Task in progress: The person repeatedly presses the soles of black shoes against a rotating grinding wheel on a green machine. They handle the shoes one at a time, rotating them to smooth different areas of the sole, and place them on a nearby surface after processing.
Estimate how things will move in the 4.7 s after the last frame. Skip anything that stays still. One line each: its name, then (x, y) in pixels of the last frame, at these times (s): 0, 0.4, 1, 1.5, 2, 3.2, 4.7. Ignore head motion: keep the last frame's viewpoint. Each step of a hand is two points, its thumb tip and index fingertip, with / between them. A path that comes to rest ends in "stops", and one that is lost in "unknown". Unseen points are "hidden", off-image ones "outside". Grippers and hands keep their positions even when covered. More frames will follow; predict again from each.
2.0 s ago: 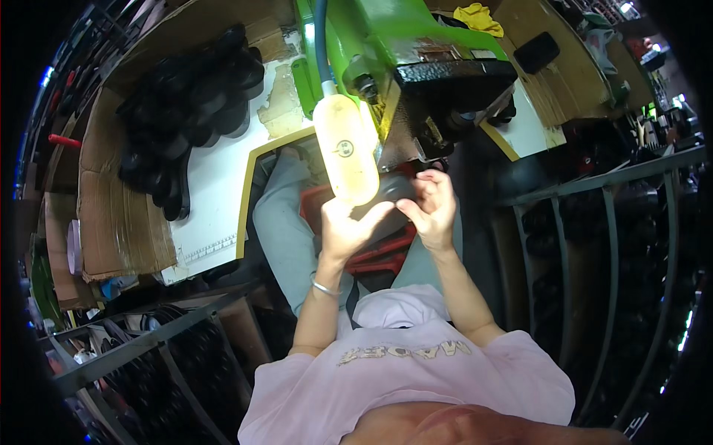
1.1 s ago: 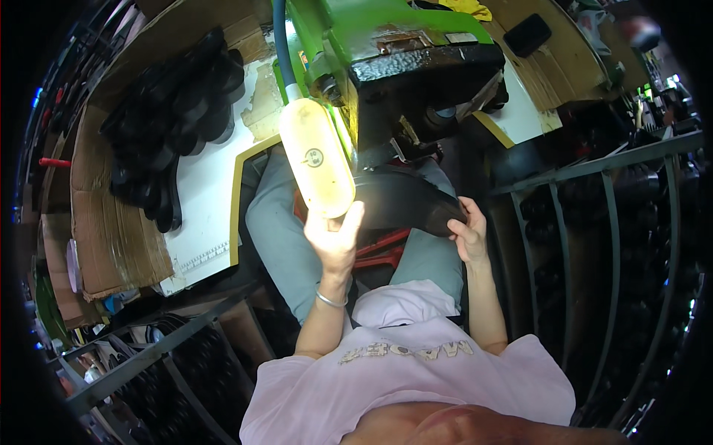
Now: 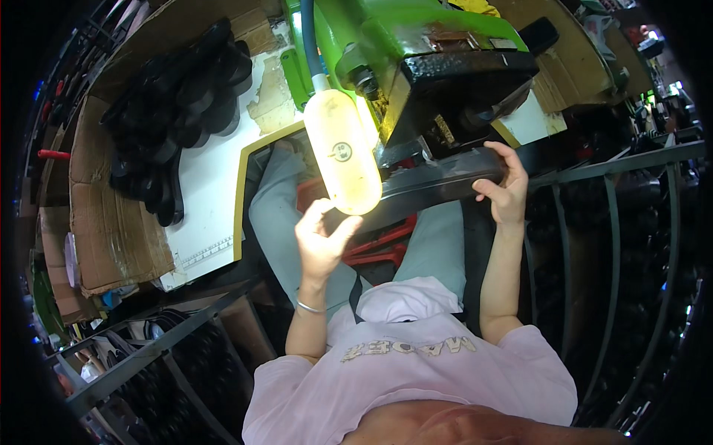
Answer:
black shoe sole: (414, 187) (437, 172) (434, 169) (423, 180) (414, 180) (389, 191) (371, 197)
left hand: (358, 220)/(346, 201) (398, 183)/(383, 179) (399, 184)/(380, 181) (371, 199)/(359, 195) (370, 196)/(355, 185) (356, 202)/(342, 195) (389, 205)/(367, 177)
right hand: (474, 180)/(486, 143) (496, 149)/(502, 121) (493, 155)/(504, 121) (477, 165)/(488, 125) (467, 162)/(479, 121) (424, 184)/(442, 132) (401, 196)/(431, 149)

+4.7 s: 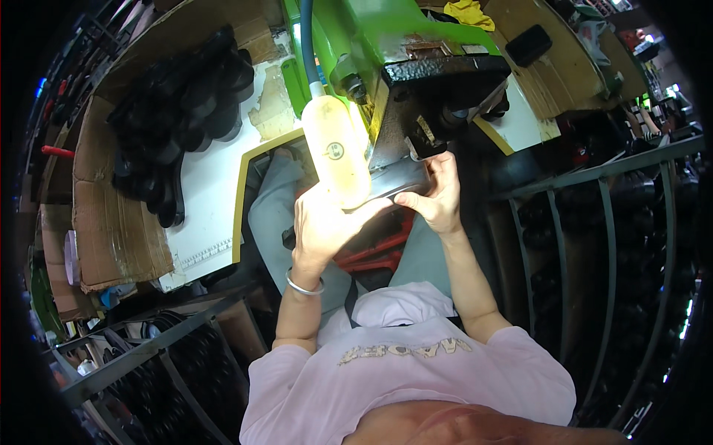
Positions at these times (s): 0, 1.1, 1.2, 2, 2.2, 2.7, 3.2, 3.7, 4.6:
black shoe sole: (365, 197) (367, 200) (366, 201) (506, 78) (494, 77) (502, 71) stops
stack of black shoe soles: hidden hidden hidden (463, 56) (463, 56) (455, 42) (459, 43) (455, 38) (467, 37)
left hand: (384, 207)/(362, 180) (360, 222)/(339, 208) (358, 223)/(336, 210) (342, 220)/(343, 225) (393, 256)/(391, 258) (267, 183)/(257, 171) (277, 208)/(273, 211) (264, 152)/(259, 151) (225, 238)/(196, 230)
right hand: (395, 198)/(425, 153) (365, 216)/(400, 171) (361, 218)/(397, 174) (499, 103)/(516, 93) (483, 107)/(495, 97) (433, 81)/(441, 54) (456, 68)/(469, 59) (462, 75)/(480, 51) (391, 229)/(394, 197)

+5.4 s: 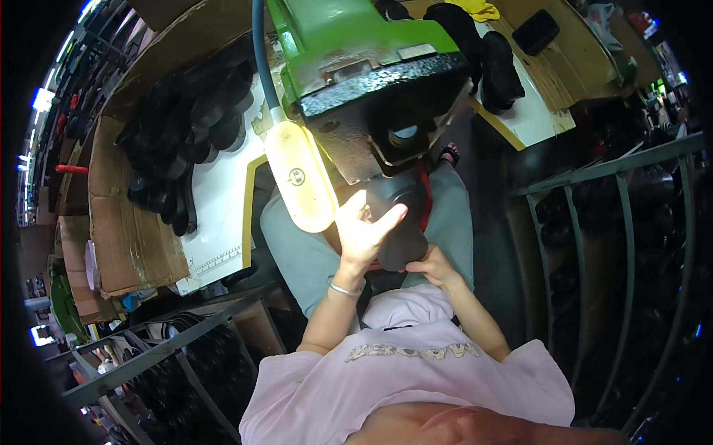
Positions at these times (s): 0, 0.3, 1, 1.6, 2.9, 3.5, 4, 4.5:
black shoe sole: (398, 222) (419, 211) (423, 182) (387, 195) (360, 222) (365, 209) stops
left hand: (403, 210)/(391, 201) (396, 219)/(380, 196) (385, 221)/(363, 195) (342, 231)/(320, 210) (327, 256)/(314, 240) (354, 201)/(341, 197) (367, 209)/(350, 195) (360, 207)/(346, 198)
right hand: (407, 268)/(401, 251) (477, 222)/(475, 209) (487, 142)/(492, 122) (454, 150)/(459, 126) (397, 192)/(408, 167) (410, 175)/(417, 156) (410, 184)/(422, 167) (404, 182)/(411, 161)

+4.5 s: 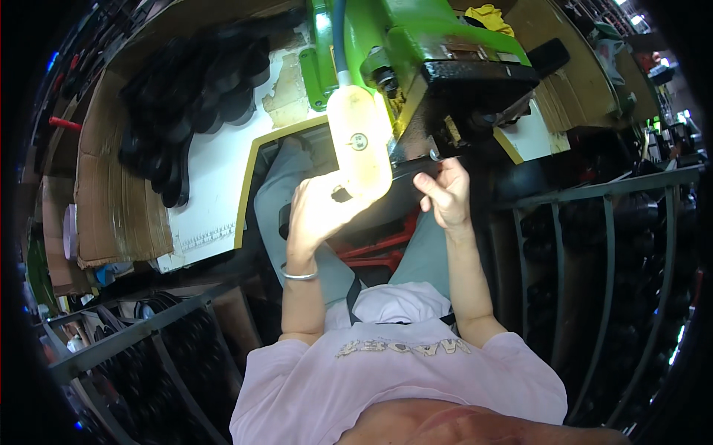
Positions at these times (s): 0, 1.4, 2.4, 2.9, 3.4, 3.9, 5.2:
black shoe sole: (373, 198) (405, 216) (410, 194) (425, 177) (398, 186) (402, 182) (366, 209)
left hand: (369, 196)/(355, 185) (398, 195)/(393, 193) (355, 207)/(345, 191) (398, 185)/(379, 178) (357, 206)/(342, 198) (382, 193)/(365, 179) (342, 234)/(328, 234)
right hand: (416, 176)/(424, 157) (407, 260)/(397, 238) (467, 179)/(476, 149) (475, 173)/(492, 135) (438, 189)/(456, 142) (443, 179)/(458, 136) (383, 211)/(417, 168)

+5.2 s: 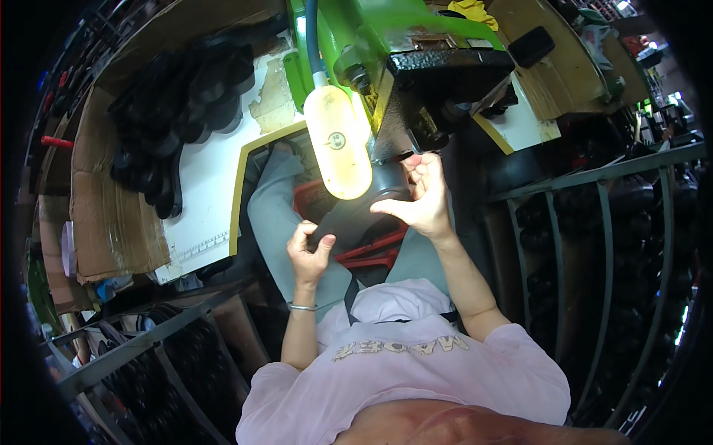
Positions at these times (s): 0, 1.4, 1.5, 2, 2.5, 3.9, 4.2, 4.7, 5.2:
black shoe sole: (360, 208) (496, 84) (496, 84) (496, 84) (496, 84) (496, 84) (496, 84) (496, 84) hidden
black shoe sole: hidden hidden hidden (159, 58) (151, 83) (399, 221) (389, 216) (374, 230) (368, 212)
left hand: (335, 234)/(321, 235) outside outside outside/(180, 441) (177, 434)/(183, 442) (370, 251)/(378, 234) (363, 258)/(367, 253) (356, 269)/(345, 266) (340, 243)/(319, 200)
right hand: (374, 209)/(406, 164) (506, 93)/(521, 80) (515, 96)/(533, 87) (325, 197)/(329, 185) (230, 69)/(229, 49) (414, 263)/(406, 256) (395, 228)/(393, 193) (424, 188)/(422, 179) (416, 211)/(425, 200)

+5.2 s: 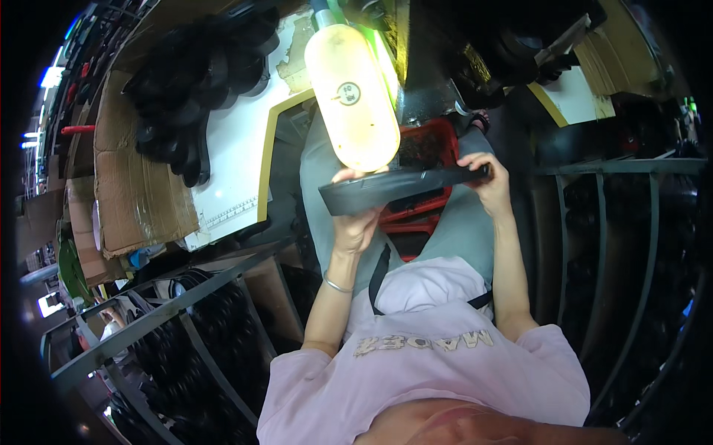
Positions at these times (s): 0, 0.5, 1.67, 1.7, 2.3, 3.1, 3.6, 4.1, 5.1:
black shoe sole: (401, 185) (420, 170) (257, 5) stops
black shoe sole: hidden hidden (242, 65) (235, 89) (434, 187) (470, 148) (439, 155) (452, 141) (443, 157)
left hand: (373, 213)/(353, 166) (331, 187)/(347, 157) (257, 103)/(230, 96) (255, 130)/(222, 123) (429, 189)/(414, 157) (419, 172)/(402, 155) (391, 199)/(365, 165) (409, 184)/(385, 150) (393, 185)/(379, 169)
right hand: (461, 180)/(471, 169) (477, 171)/(485, 145) (445, 187)/(447, 170) (444, 189)/(446, 171) (445, 230)/(439, 209) (533, 143)/(532, 126) (509, 137)/(514, 117) (519, 112)/(525, 91) (510, 150)/(521, 129)

